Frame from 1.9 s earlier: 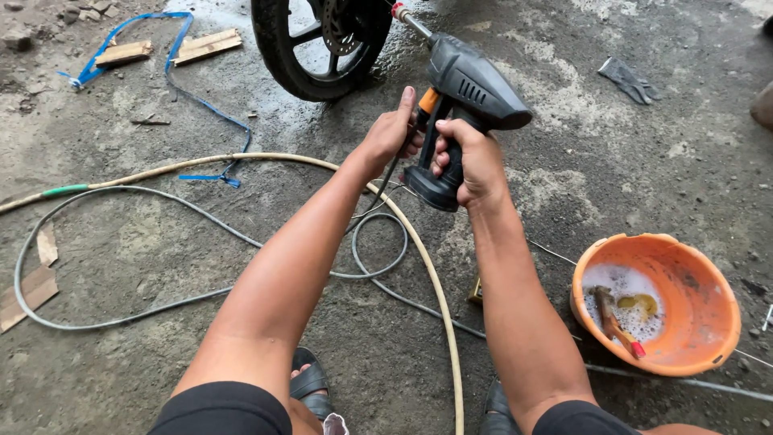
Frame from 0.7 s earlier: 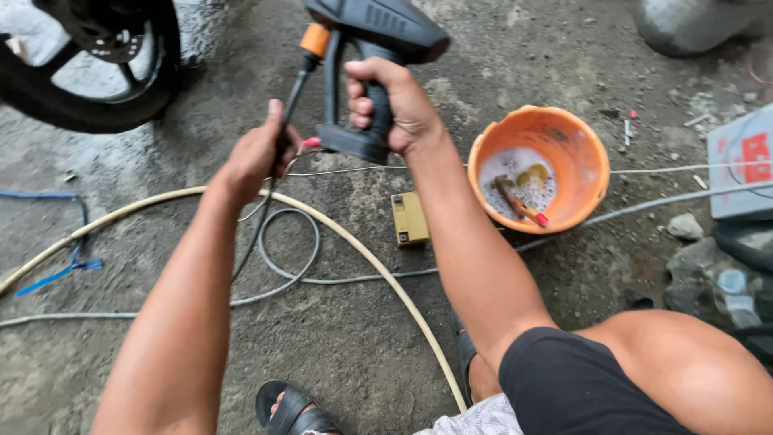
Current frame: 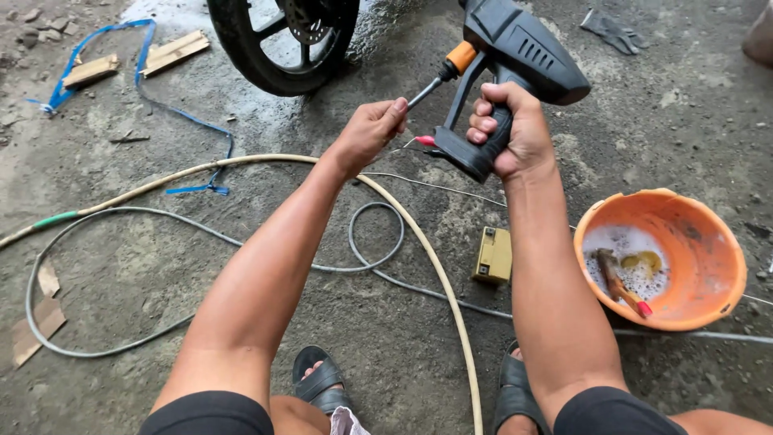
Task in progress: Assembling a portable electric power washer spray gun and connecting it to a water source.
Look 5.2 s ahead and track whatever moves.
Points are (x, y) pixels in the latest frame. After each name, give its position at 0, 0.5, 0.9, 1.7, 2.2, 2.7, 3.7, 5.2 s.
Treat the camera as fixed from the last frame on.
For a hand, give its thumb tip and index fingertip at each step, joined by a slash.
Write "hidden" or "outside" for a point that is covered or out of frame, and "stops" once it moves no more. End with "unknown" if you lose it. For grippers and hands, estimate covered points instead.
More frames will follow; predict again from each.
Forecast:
black power washer spray gun: (513, 70) (483, 78) (483, 72) (486, 86) (492, 112) (542, 95) hidden hidden
gray water intake hose: (351, 236) (351, 237) (350, 238) (381, 230) (380, 228) (437, 293) hidden hidden
left hand: (404, 102)/(401, 133) (400, 104)/(408, 129) (398, 95)/(400, 123) (393, 105)/(398, 127) (365, 114)/(369, 135) (413, 86)/(411, 121) unknown
right hand: (491, 86)/(491, 96) (458, 101)/(460, 112) (457, 96)/(459, 110) (459, 104)/(458, 117) (460, 122)/(459, 138) (511, 106)/(508, 129) unknown

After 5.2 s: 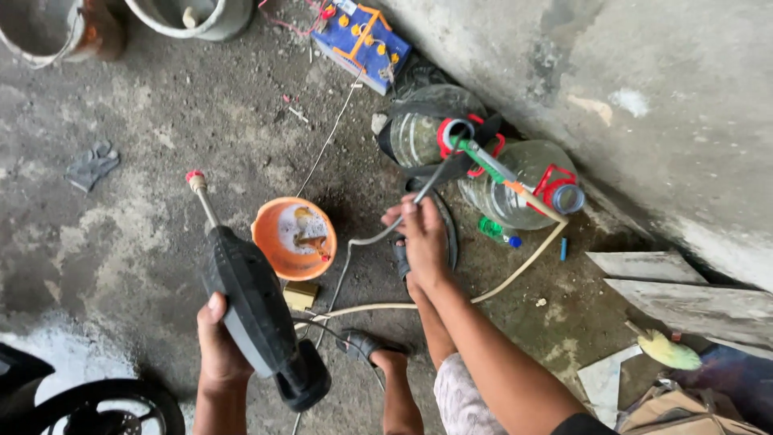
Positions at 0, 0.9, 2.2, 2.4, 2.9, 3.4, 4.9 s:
black power washer spray gun: (254, 302) (257, 275) (265, 282) (268, 292) (282, 295) (228, 346) (255, 314)
gray water intake hose: (353, 243) (339, 221) (343, 224) (346, 229) (337, 238) (282, 228) (341, 177)
left hand: (213, 296)/(258, 273) (227, 275)/(257, 258) (237, 283)/(270, 256) (241, 289)/(276, 258) (257, 298)/(294, 258) (187, 359)/(227, 308) (219, 317)/(259, 291)
right hand: (410, 203)/(400, 202) (384, 165)/(374, 166) (382, 182)/(371, 184) (395, 182)/(380, 184) (345, 214)/(345, 214) (260, 275)/(269, 265) (393, 119)/(397, 114)

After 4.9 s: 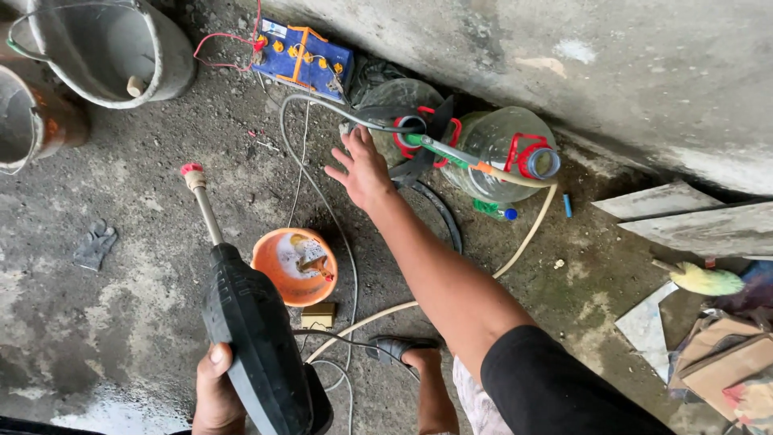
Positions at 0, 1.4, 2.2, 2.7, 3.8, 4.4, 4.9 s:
black power washer spray gun: (256, 338) (269, 332) (258, 336) outside outside outside outside
gray water intake hose: (320, 193) (284, 198) (315, 216) (224, 370) outside outside outside
left hand: (220, 347)/(257, 317) (236, 343)/(270, 303) (232, 339)/(265, 298) outside/(158, 407) outside outside outside
right hand: (359, 130)/(364, 125) (322, 171)/(325, 167) (388, 145)/(371, 159) outside/(210, 419) outside outside outside

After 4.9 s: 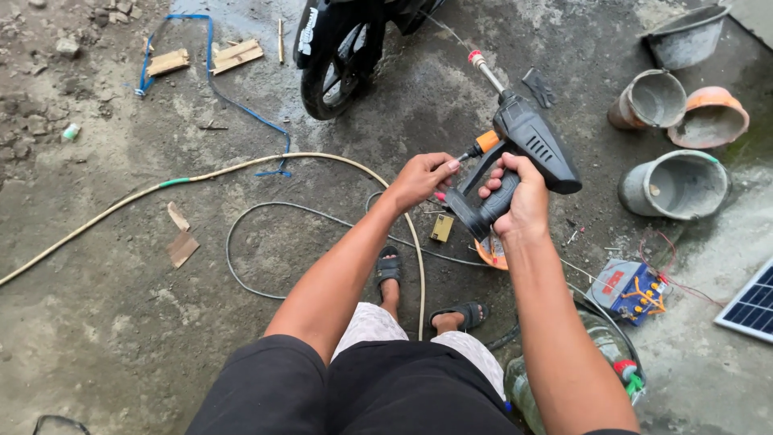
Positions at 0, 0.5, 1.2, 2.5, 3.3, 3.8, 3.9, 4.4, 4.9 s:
black power washer spray gun: (523, 147) (531, 146) (475, 157) (440, 159) (435, 158) (459, 141) (459, 141) (464, 140) (449, 141)
gray water intake hose: (308, 209) (319, 203) (292, 203) stops
left hand: (456, 162)/(457, 174) (463, 166)/(459, 184) (418, 129)/(440, 150) (387, 130)/(419, 149) (376, 132)/(408, 149) (379, 123)/(414, 140) (380, 121)/(415, 138) (387, 111)/(422, 130) (383, 113)/(416, 131)
right hand: (508, 154)/(504, 163) (513, 166)/(510, 173) (463, 178)/(463, 184) (431, 181)/(430, 186) (425, 179)/(424, 183) (442, 165)/(442, 169) (442, 165)/(442, 171) (446, 163)/(446, 169) (435, 166)/(434, 169)

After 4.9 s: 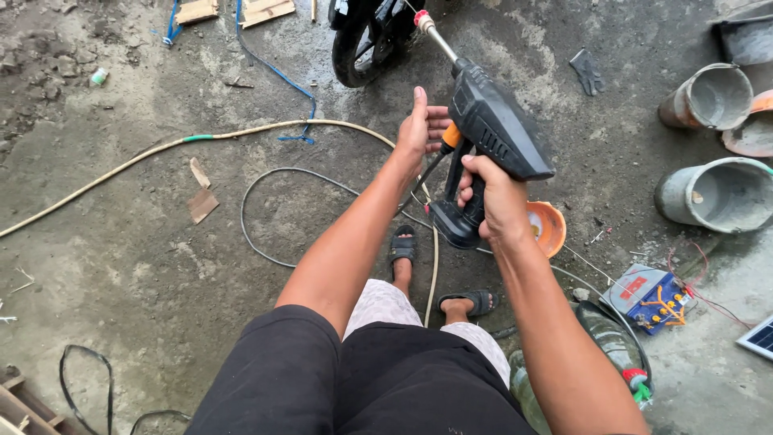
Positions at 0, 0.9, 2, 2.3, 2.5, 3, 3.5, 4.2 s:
black power washer spray gun: (489, 130) (478, 138) (525, 156) (536, 180) (544, 202) (553, 272) outside outside
gray water intake hose: (320, 178) (320, 178) (343, 174) (396, 179) (452, 219) (464, 279) (513, 417) outside
left hand: (418, 89)/(451, 112) (402, 99)/(434, 121) (465, 132)/(471, 165) (477, 142)/(474, 175) (487, 150)/(487, 184) (515, 194)/(524, 213) (532, 349)/(502, 364) (508, 432)/(496, 427)
right hand: (470, 156)/(468, 159) (459, 162)/(457, 167) (503, 169)/(496, 173) (515, 190)/(507, 195) (522, 212)/(515, 219) (532, 282)/(521, 283) outside outside

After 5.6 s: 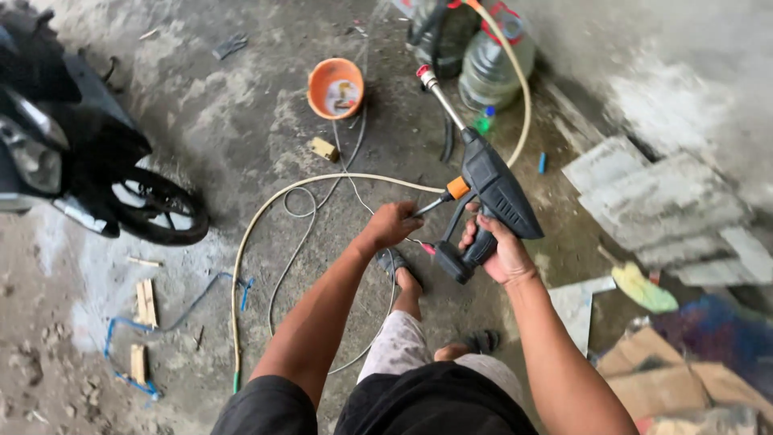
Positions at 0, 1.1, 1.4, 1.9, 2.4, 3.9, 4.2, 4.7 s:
black power washer spray gun: (489, 193) (368, 85) (411, 80) (452, 58) (281, 156) (242, 171) (225, 168) (211, 167)
gray water intake hose: (314, 215) (262, 177) stops
thin power wire with red clip: (362, 203) (286, 141) (221, 84) (331, 145) (86, 251) stops
left hand: (421, 223)/(414, 219) (227, 86)/(227, 83) (303, 17)/outside (419, 154)/(415, 158) (250, 197)/(272, 188) (210, 234)/(201, 231) (202, 261)/(222, 256) (201, 243)/(218, 237)
right hand: (482, 217)/(471, 209) (366, 121)/(359, 117) (413, 121)/(404, 115) (463, 111)/(451, 111) (297, 182)/(303, 184) (248, 168)/(253, 176) (227, 169)/(224, 180) (213, 173)/(214, 181)

